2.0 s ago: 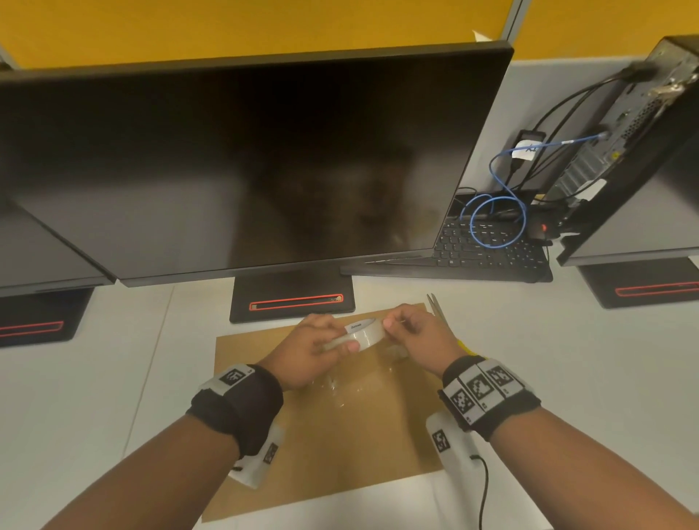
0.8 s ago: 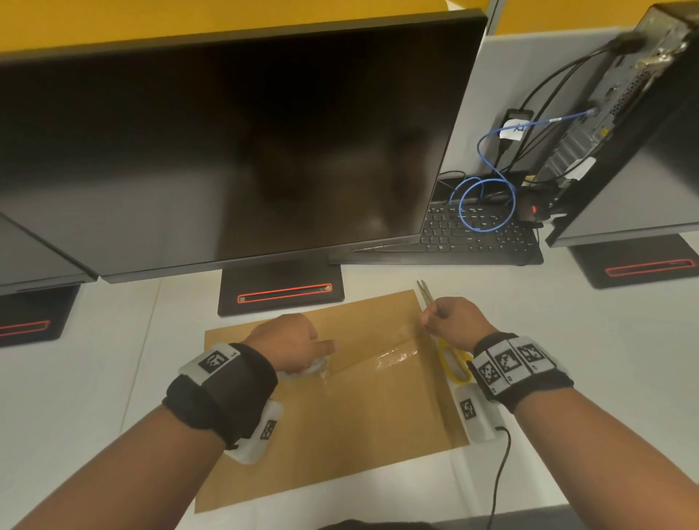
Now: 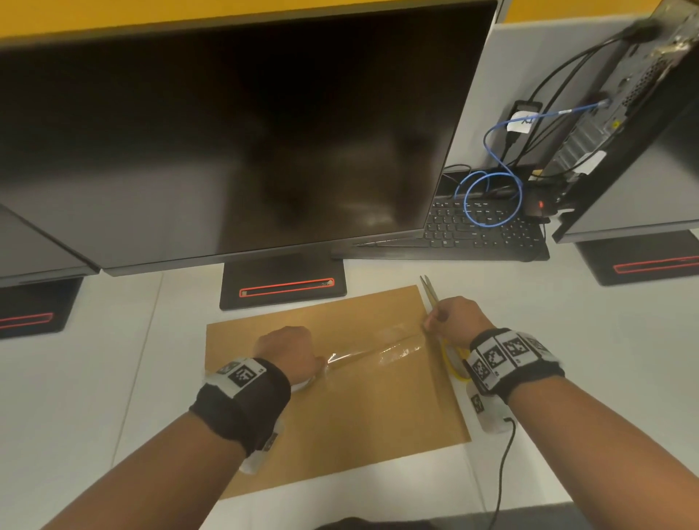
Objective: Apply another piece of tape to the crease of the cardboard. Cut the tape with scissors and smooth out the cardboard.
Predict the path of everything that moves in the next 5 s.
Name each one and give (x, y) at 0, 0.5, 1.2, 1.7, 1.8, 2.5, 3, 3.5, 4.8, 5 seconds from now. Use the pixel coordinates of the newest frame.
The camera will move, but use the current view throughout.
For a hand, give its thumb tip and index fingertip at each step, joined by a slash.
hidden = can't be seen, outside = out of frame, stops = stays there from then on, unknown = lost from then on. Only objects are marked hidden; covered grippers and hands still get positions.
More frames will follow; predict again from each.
roll of clear tape: (306, 379) hidden hidden hidden hidden (293, 377) hidden hidden (285, 378) (279, 379)
yellow-handled scissors: (447, 343) (447, 343) (447, 343) (447, 343) (447, 343) (447, 343) (447, 343) (447, 343) (435, 313) (424, 303)
left hand: (326, 356)/(302, 355) (322, 353)/(316, 354) (330, 349)/(328, 350) (333, 352)/(328, 352) (336, 355)/(325, 354) (309, 364)/(292, 371) (320, 371)/(316, 364) (315, 365)/(309, 358) (289, 380)/(310, 359) (284, 371)/(305, 362)
right hand: (428, 320)/(428, 326) (432, 320)/(433, 326) (434, 315)/(432, 313) (368, 373)/(341, 366) (365, 373)/(338, 366) (360, 374)/(326, 358) (356, 380)/(317, 362) (392, 366)/(371, 337) (454, 330)/(449, 308) (445, 318)/(442, 297)

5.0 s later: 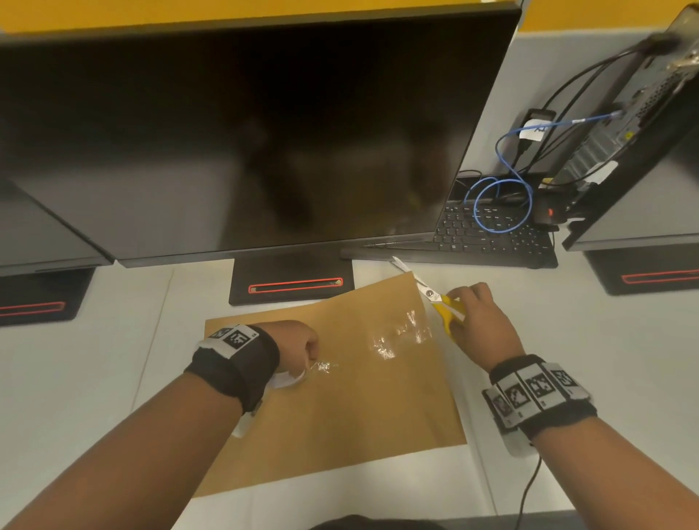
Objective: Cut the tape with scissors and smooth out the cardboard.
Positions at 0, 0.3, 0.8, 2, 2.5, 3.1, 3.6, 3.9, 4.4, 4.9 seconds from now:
roll of clear tape: (286, 375) (287, 375) (284, 375) (281, 375) (278, 377) (282, 349) (335, 345) (407, 339) (457, 329) (472, 325)
yellow-handled scissors: (440, 303) (455, 296) (379, 373) (364, 372) (360, 375) (366, 349) (419, 330) (468, 325) (489, 326) (503, 331)
left hand: (291, 368)/(312, 359) (289, 363)/(313, 362) (291, 362)/(311, 369) (301, 364)/(312, 365) (297, 362)/(310, 364) (303, 336)/(309, 329) (341, 319)/(341, 315) (400, 318)/(394, 309) (448, 319)/(437, 309) (462, 323)/(446, 306)
right hand: (452, 321)/(450, 300) (464, 319)/(464, 294) (405, 379)/(376, 359) (380, 368)/(357, 360) (383, 373)/(354, 359) (378, 372)/(368, 336) (429, 343)/(428, 334) (474, 343)/(478, 332) (493, 341)/(498, 337) (507, 343)/(514, 339)

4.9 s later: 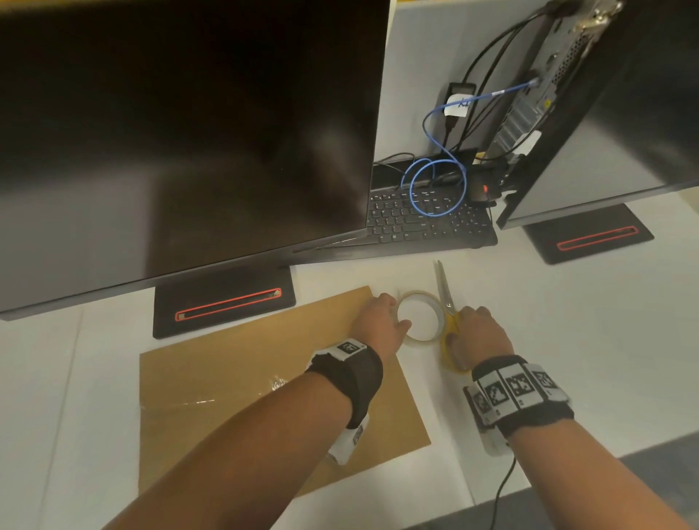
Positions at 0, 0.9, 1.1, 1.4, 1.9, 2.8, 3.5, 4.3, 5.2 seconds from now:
left hand: (409, 318)/(393, 302) (310, 390)/(321, 351) (306, 402)/(312, 359) (308, 406)/(312, 360) (308, 406)/(310, 360) (265, 438)/(274, 390) (230, 456)/(209, 383) (223, 464)/(185, 375) (244, 416)/(247, 367)
right hand: (456, 330)/(463, 323) (333, 373)/(316, 346) (324, 385)/(310, 351) (322, 390)/(340, 337) (323, 393)/(358, 326) (286, 427)/(266, 378) (280, 429)/(250, 389) (280, 431)/(255, 388) (295, 394)/(288, 351)

